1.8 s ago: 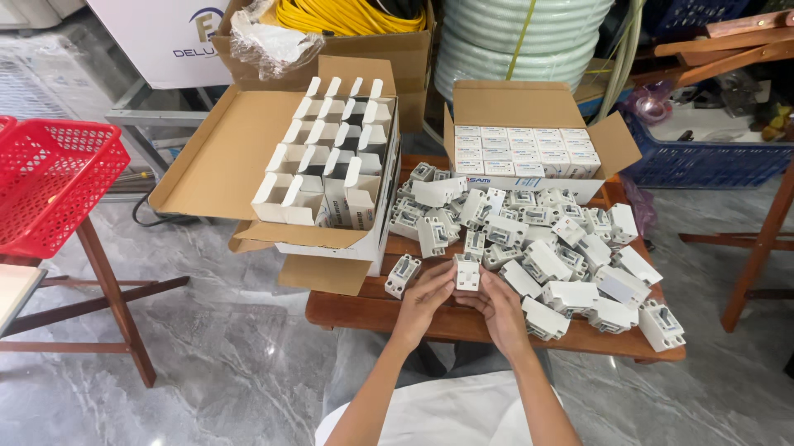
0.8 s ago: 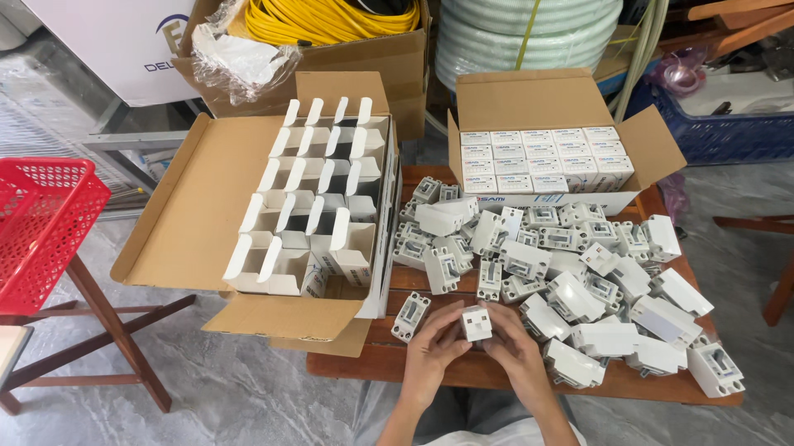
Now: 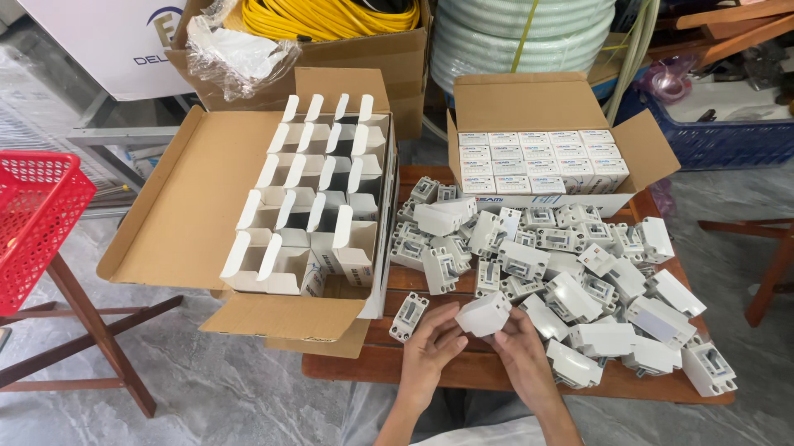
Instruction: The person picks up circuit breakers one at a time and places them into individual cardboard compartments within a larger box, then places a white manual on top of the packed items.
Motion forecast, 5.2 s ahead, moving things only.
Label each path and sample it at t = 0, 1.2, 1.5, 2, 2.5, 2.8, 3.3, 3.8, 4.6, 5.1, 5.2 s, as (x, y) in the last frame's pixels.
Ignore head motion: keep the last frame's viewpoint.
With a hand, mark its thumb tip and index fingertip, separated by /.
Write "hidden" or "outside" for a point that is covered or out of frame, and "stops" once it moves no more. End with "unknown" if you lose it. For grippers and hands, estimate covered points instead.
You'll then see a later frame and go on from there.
white circuit breaker: (483, 315) (497, 315) (496, 316) (492, 315) (493, 304) (493, 307) (491, 308) (492, 309) (471, 318) (467, 324) (467, 325)
small white cardboard box: (284, 268) (284, 268) (284, 268) (270, 269) (489, 362) (456, 336) (459, 333) (464, 336) (456, 339) stops
left hand: (465, 340)/(459, 310) (420, 360)/(418, 362) (268, 304)/(245, 288) (223, 276)/(230, 277) (475, 339)/(479, 328) (447, 317)/(433, 292) (455, 346)/(452, 341) (474, 357)/(475, 352) (479, 356)/(485, 339) (473, 359)/(481, 350) (475, 361)/(482, 356)
right hand: (497, 332)/(496, 307) (511, 318)/(495, 302) (510, 319)/(497, 305) (506, 317)/(493, 303) (502, 328)/(509, 299) (495, 319)/(508, 301) (492, 320)/(504, 300) (491, 322)/(504, 302) (466, 336)/(488, 309) (463, 342)/(483, 319) (463, 345)/(481, 323)

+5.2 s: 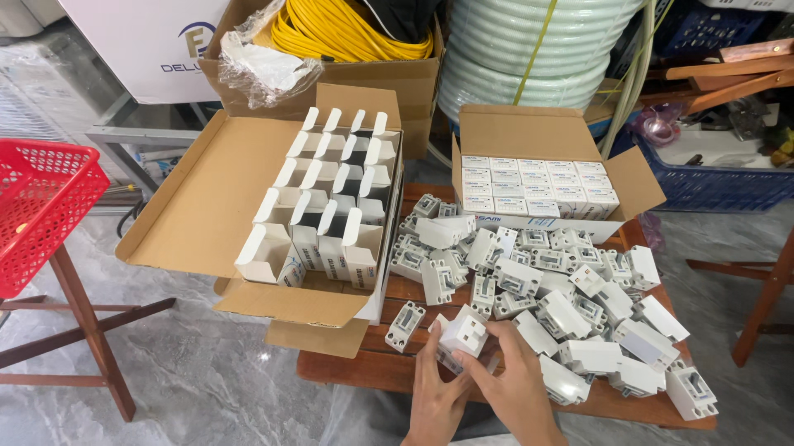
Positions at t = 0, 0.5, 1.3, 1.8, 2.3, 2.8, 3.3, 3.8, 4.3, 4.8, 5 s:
small white cardboard box: (454, 347) (458, 348) (471, 349) (474, 344) (476, 338) stops
small clear plastic packet: hidden hidden hidden hidden hidden hidden (654, 272) (618, 254) (492, 321) (470, 338) (476, 338)
left hand: (472, 370)/(479, 366) (469, 372)/(451, 354) (468, 372)/(451, 336) (464, 364)/(457, 325) (471, 360)/(458, 328) (463, 359)/(448, 329) (462, 360)/(448, 330) (465, 361)/(447, 329) (469, 360)/(456, 330) stops
right hand: (461, 353)/(480, 333) (463, 358)/(480, 331) (474, 362)/(476, 332) (484, 374)/(476, 355) (527, 364)/(521, 337) (656, 287)/(652, 286) (663, 270)/(663, 271) (619, 260)/(611, 247) (502, 325)/(485, 313) (491, 341)/(484, 329) (486, 338)/(488, 333)

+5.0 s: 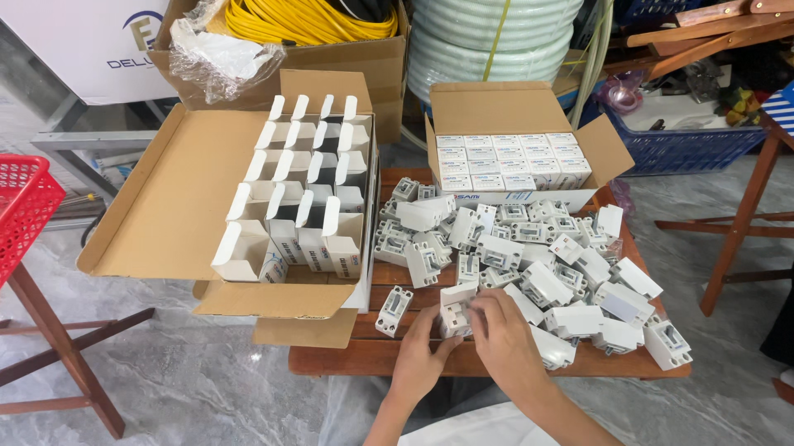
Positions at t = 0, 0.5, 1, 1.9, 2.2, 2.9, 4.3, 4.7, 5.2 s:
small white cardboard box: (458, 313) (459, 312) (459, 323) (455, 320) (452, 321) (458, 323) (579, 158) (551, 183) (547, 177)
left hand: (457, 337)/(446, 307) (453, 337)/(447, 309) (445, 330)/(447, 315) (444, 325)/(447, 304) (448, 328)/(446, 302) (444, 321)/(447, 300) (455, 337)/(454, 314) (455, 334)/(457, 318) (458, 332)/(461, 319)
right hand: (472, 312)/(474, 307) (483, 321)/(479, 303) (471, 331)/(482, 324) (462, 328)/(458, 321) (462, 328)/(458, 321) (463, 339)/(455, 326) (561, 162)/(590, 141) (539, 179)/(555, 178) (481, 242)/(470, 225)

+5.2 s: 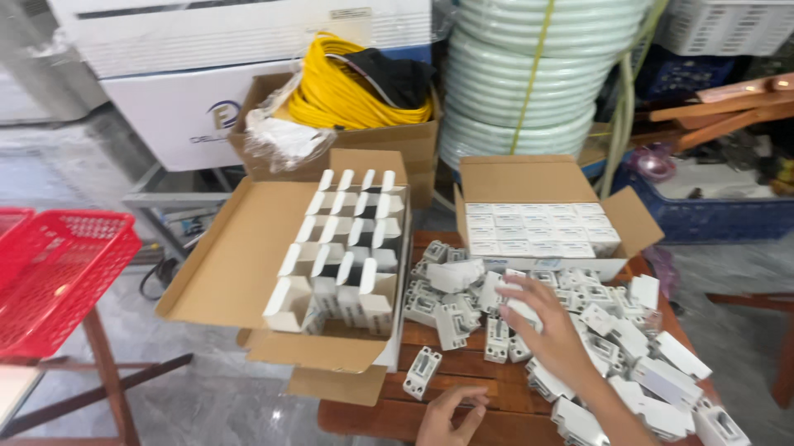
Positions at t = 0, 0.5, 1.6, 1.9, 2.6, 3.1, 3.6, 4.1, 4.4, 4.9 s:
white circuit breaker: (422, 372) (422, 372) (431, 373) (454, 360) (447, 366) (453, 363) (451, 360) (451, 360) (452, 361) (457, 369)
left hand: (483, 403)/(486, 390) (367, 374)/(358, 357) (436, 393)/(418, 373) (438, 352)/(444, 336) (430, 348)/(455, 342) (440, 358)/(450, 340) (437, 357)/(450, 342) (438, 358)/(451, 341) (437, 356)/(449, 342) (441, 361)/(451, 343)
right hand: (504, 310)/(493, 293) (479, 364)/(474, 380) (480, 365)/(471, 375) (476, 373)/(471, 365) (456, 392)/(456, 358) (461, 385)/(461, 357) (465, 389)/(462, 355) (463, 391)/(462, 357) (461, 392)/(460, 356) (460, 395)/(469, 350)

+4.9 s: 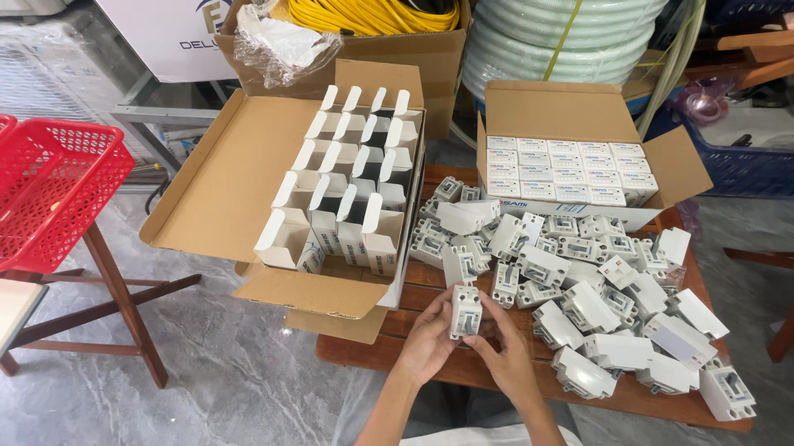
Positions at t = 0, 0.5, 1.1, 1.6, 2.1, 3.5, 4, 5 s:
right hand: (466, 336)/(479, 294) (481, 329)/(485, 298) (480, 329)/(470, 307) (478, 329)/(468, 309) (467, 336)/(472, 304) (479, 325)/(480, 301) stops

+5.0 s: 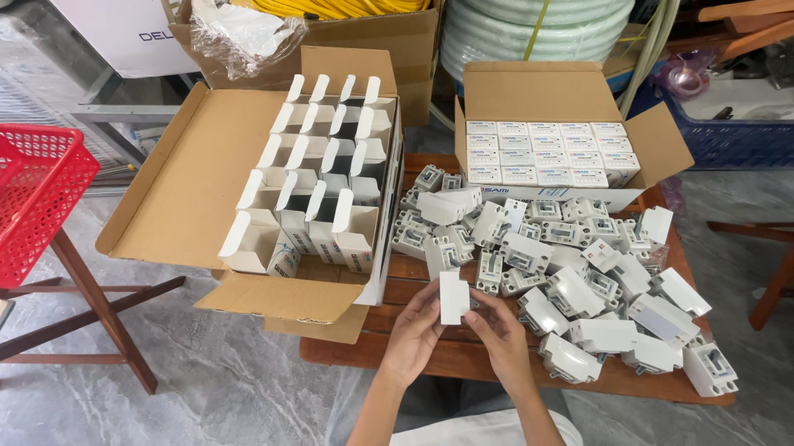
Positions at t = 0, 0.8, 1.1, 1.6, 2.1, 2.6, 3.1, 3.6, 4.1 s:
white circuit breaker: (454, 297) (454, 297) (453, 298) (462, 301) (476, 339) (476, 312) (465, 304) (470, 303) (466, 298)
left hand: (438, 304)/(442, 279) (438, 304)/(442, 279) (438, 303)/(443, 279) (444, 308)/(449, 289) (461, 317)/(466, 291) (460, 307)/(466, 292) (450, 308)/(450, 278) (459, 316)/(456, 287) (450, 313)/(448, 284)
right hand: (469, 315)/(469, 292) (468, 314)/(469, 291) (468, 316)/(471, 293) (479, 307)/(479, 284) (468, 317)/(465, 307) (484, 301)/(477, 297) (480, 315)/(475, 294) (470, 324)/(476, 288) (479, 316)/(478, 287)

